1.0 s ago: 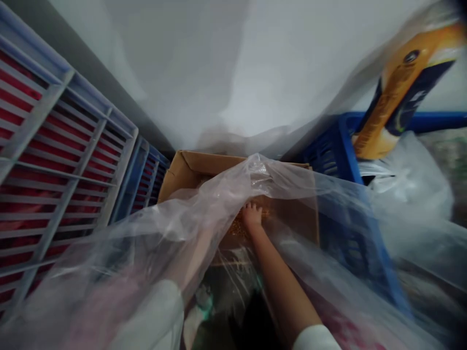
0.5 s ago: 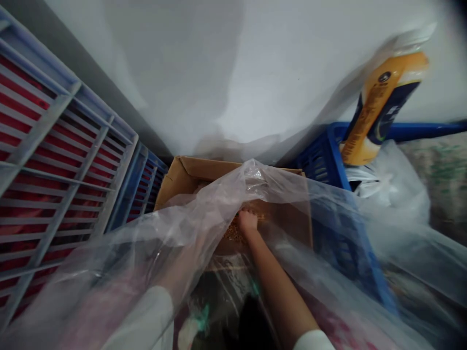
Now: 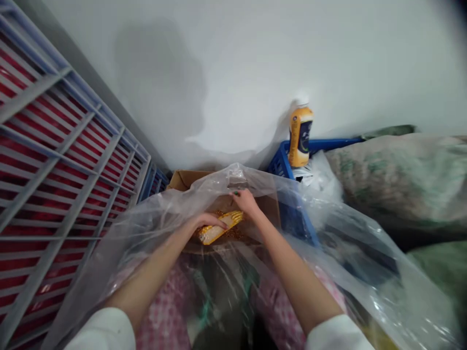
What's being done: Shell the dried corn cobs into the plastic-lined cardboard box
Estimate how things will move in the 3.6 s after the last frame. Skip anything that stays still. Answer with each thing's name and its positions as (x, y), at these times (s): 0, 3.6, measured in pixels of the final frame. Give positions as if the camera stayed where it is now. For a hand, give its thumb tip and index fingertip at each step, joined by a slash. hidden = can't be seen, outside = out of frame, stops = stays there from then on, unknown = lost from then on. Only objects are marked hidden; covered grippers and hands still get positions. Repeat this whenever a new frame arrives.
right hand: (232, 194)/(232, 198) (245, 198)/(240, 197)

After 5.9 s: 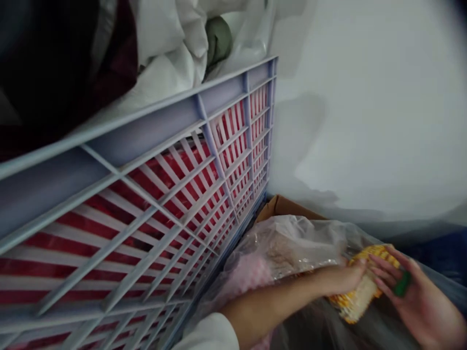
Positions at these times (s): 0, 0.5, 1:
partly shelled yellow corn cob: (363, 284) (385, 288) (410, 294)
small green-handled metal pick: (404, 281) (422, 287) (440, 299)
right hand: (395, 261)/(383, 251) (411, 261)/(400, 263) (427, 274)/(420, 265)

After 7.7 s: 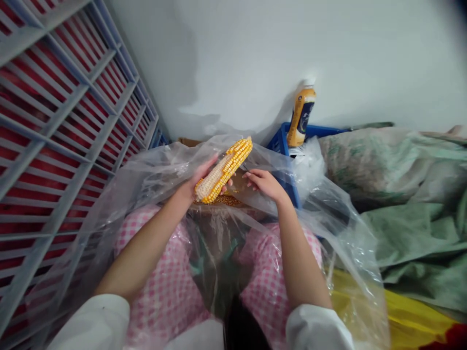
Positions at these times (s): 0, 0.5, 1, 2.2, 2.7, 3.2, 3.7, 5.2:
partly shelled yellow corn cob: (223, 171) (227, 174) (230, 178) (230, 182) (229, 183) (230, 184) (231, 186) (222, 163)
small green-handled metal pick: (247, 172) (249, 173) hidden (278, 172) (284, 173) (285, 174) (286, 174) (245, 180)
left hand: (217, 157)/(237, 173) (216, 158)/(240, 181) (217, 157)/(241, 187) (217, 160)/(238, 192) (218, 160)/(236, 192) (219, 161)/(236, 191) (224, 163)/(239, 190) (238, 194)/(226, 169)
right hand: (247, 175)/(243, 179) (246, 174)/(243, 179) (247, 175)/(245, 181) (279, 149)/(279, 165) (290, 149)/(288, 167) (289, 150)/(291, 168) (289, 153)/(293, 168) (245, 182)/(246, 198)

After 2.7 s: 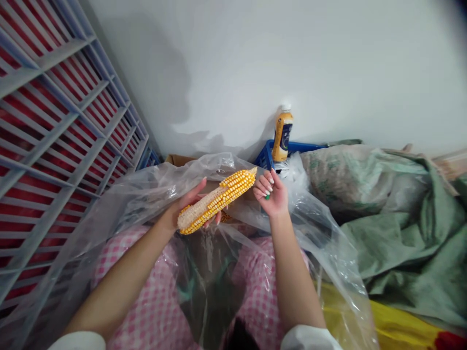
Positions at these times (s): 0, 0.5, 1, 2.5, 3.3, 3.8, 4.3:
partly shelled yellow corn cob: (217, 201) (217, 202) (218, 204) (208, 184) (208, 184) (208, 183) (211, 190)
small green-handled metal pick: (268, 191) (269, 191) (270, 192) (229, 201) (228, 202) (227, 200) (243, 190)
left hand: (205, 179)/(224, 210) (206, 180)/(224, 209) (211, 182)/(227, 208) (222, 215)/(212, 189) (221, 215)/(213, 190) (218, 208)/(213, 184) (200, 181)/(218, 191)
right hand: (271, 169)/(272, 185) (270, 169)/(273, 185) (271, 172)/(275, 186) (228, 203)/(229, 220) (227, 202)/(225, 222) (228, 202)/(228, 219) (242, 176)/(234, 177)

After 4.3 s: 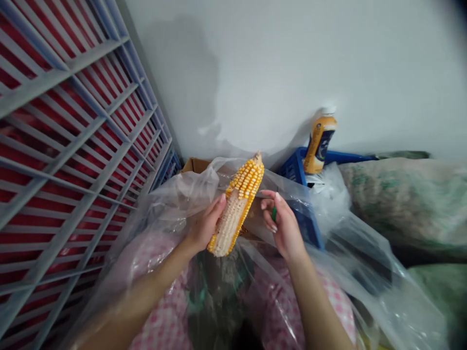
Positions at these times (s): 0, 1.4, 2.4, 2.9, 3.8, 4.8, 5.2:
partly shelled yellow corn cob: (236, 206) (243, 232) (244, 233) stops
small green-handled metal pick: (274, 210) (267, 192) (265, 192) (264, 192) (260, 193) stops
left hand: (225, 195)/(242, 206) (245, 227)/(245, 227) (246, 221)/(243, 224) (245, 222)/(243, 225) (246, 228)/(243, 229) (245, 218)/(246, 221) (246, 224)/(244, 227)
right hand: (275, 194)/(262, 192) (254, 192)/(255, 203) (254, 192)/(254, 203) (253, 193)/(253, 205) (251, 193)/(251, 204) stops

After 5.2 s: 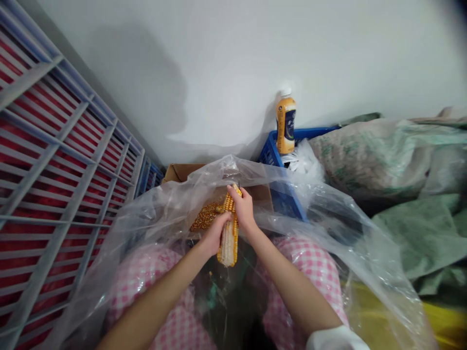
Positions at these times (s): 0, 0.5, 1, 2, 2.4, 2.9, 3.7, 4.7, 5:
partly shelled yellow corn cob: (230, 227) (231, 225) (229, 227) (232, 220) (236, 212) (234, 215) (232, 219) (232, 217) (229, 221)
left hand: (231, 216)/(231, 219) (231, 208)/(233, 210) (230, 210)/(233, 214) (233, 202)/(238, 207) (243, 226)/(233, 210) (244, 223)/(238, 215) (224, 200)/(231, 216) unknown
right hand: (229, 187)/(233, 198) (230, 185)/(234, 197) (229, 188)/(233, 199) (249, 178)/(248, 188) (250, 180)/(251, 187) (240, 178)/(240, 183) (234, 189)/(239, 192) (234, 187)/(240, 192) (228, 191)/(236, 197)

